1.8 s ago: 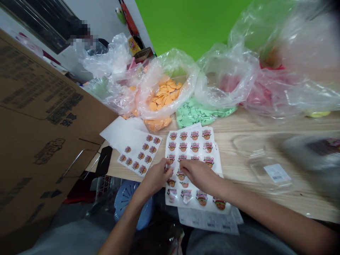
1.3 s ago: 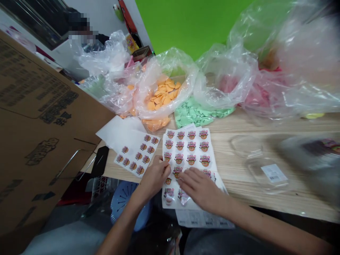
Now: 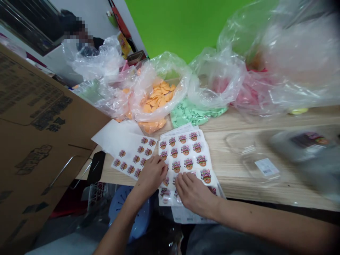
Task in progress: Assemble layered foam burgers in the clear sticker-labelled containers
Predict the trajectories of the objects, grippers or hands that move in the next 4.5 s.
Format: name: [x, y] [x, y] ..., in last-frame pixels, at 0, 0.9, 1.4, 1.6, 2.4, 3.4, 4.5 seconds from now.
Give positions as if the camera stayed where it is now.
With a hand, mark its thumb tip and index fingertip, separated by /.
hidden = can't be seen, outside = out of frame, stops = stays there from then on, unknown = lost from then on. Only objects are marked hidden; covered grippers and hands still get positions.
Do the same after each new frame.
burger sticker sheet with many stickers: [185, 166] [185, 170] [189, 173] [188, 173] [187, 170] [183, 171] [183, 167]
left hand: [166, 167]/[165, 170] [168, 162]/[169, 155] [167, 176]/[168, 160] [165, 175]/[165, 161] [222, 222]/[216, 195] [182, 192]/[187, 185] [195, 172]/[199, 174]
right hand: [180, 190]/[176, 182] [181, 206]/[176, 193] [211, 203]/[205, 190] [214, 187]/[207, 175] [221, 171]/[220, 171] [210, 156]/[209, 152] [208, 174]/[205, 160]

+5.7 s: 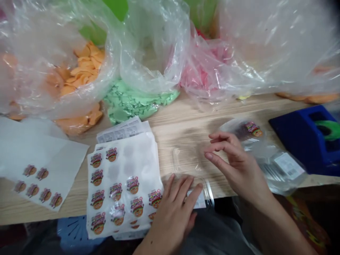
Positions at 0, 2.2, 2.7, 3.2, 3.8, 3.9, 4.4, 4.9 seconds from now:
burger sticker sheet with many stickers: [123, 184] [120, 185] [97, 205] [124, 189] [139, 169] [133, 172] [110, 196] hidden
burger sticker sheet with few stickers: [49, 169] [49, 169] [49, 169] [49, 169] [49, 169] [49, 169] [33, 169] [133, 186]
left hand: [188, 208]/[202, 187] [116, 183]/[100, 171] [82, 193]/[96, 191] [71, 199]/[86, 186] [89, 202]/[96, 201] [91, 195]/[96, 194] [47, 201]/[53, 196] [108, 223]/[113, 211]

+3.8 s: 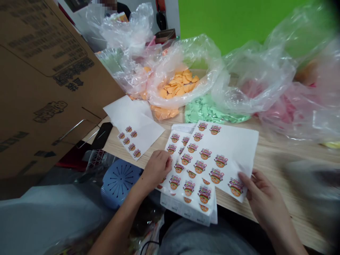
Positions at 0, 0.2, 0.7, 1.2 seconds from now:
burger sticker sheet with many stickers: [217, 156] [211, 156] [187, 165] hidden
burger sticker sheet with few stickers: [139, 135] [139, 135] [134, 129] [192, 169]
left hand: [168, 162]/[171, 164] [170, 159]/[171, 160] [139, 150]/[140, 149] [181, 181]/[184, 176]
right hand: [239, 173]/[238, 167] [235, 174]/[235, 167] [211, 177]/[214, 165] [213, 170]/[209, 166]

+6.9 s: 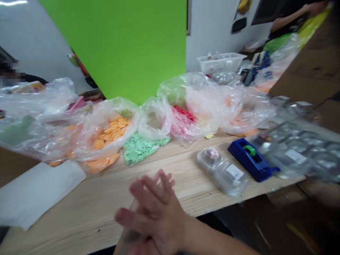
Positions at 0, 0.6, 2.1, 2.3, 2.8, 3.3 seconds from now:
stack of clear clamshell containers: [222, 171] [225, 168] [235, 162] [235, 162] [229, 162] [214, 162]
right hand: [136, 250]/[135, 190] [227, 191]/[237, 172] unknown

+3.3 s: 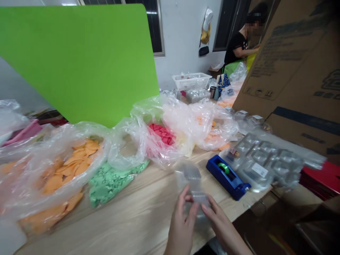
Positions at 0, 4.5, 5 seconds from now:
stack of clear clamshell containers: [191, 191] hidden [156, 231]
clear labelled clamshell container: hidden [100, 224] outside
left hand: [194, 203]/[190, 186] [127, 209]/[130, 206] outside/[48, 252]

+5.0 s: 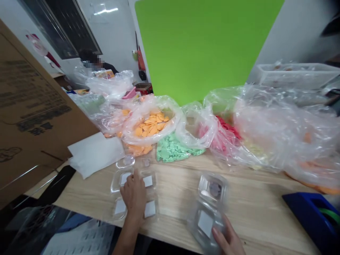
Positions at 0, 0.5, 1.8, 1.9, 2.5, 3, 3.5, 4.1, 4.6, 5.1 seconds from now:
stack of clear clamshell containers: [208, 211] [209, 205] [222, 214] [226, 216] [225, 214] [216, 225] [253, 220] [240, 222] [241, 222] hidden
clear labelled clamshell container: hidden hidden [192, 194] [179, 195] [167, 196] stops
clear labelled clamshell container: hidden hidden hidden hidden [210, 215] [219, 194] [199, 206] [203, 193] stops
clear labelled clamshell container: hidden hidden hidden hidden hidden hidden hidden [218, 203] [234, 193] [226, 195]
left hand: [142, 177]/[139, 169] [192, 203]/[194, 196] [182, 179]/[175, 165] [171, 181]/[170, 169] [198, 204]/[198, 202] [201, 185]/[199, 182] [187, 191]/[186, 180] [209, 189]/[206, 191] [224, 190]/[219, 187] [217, 186]/[210, 174]
right hand: [213, 224]/[211, 212] [214, 227]/[210, 209] [227, 237]/[222, 217] [228, 234]/[226, 218] [227, 237]/[221, 212] [219, 251]/[214, 215] [251, 236]/[249, 221] [241, 245]/[235, 218] outside/[235, 223] unknown

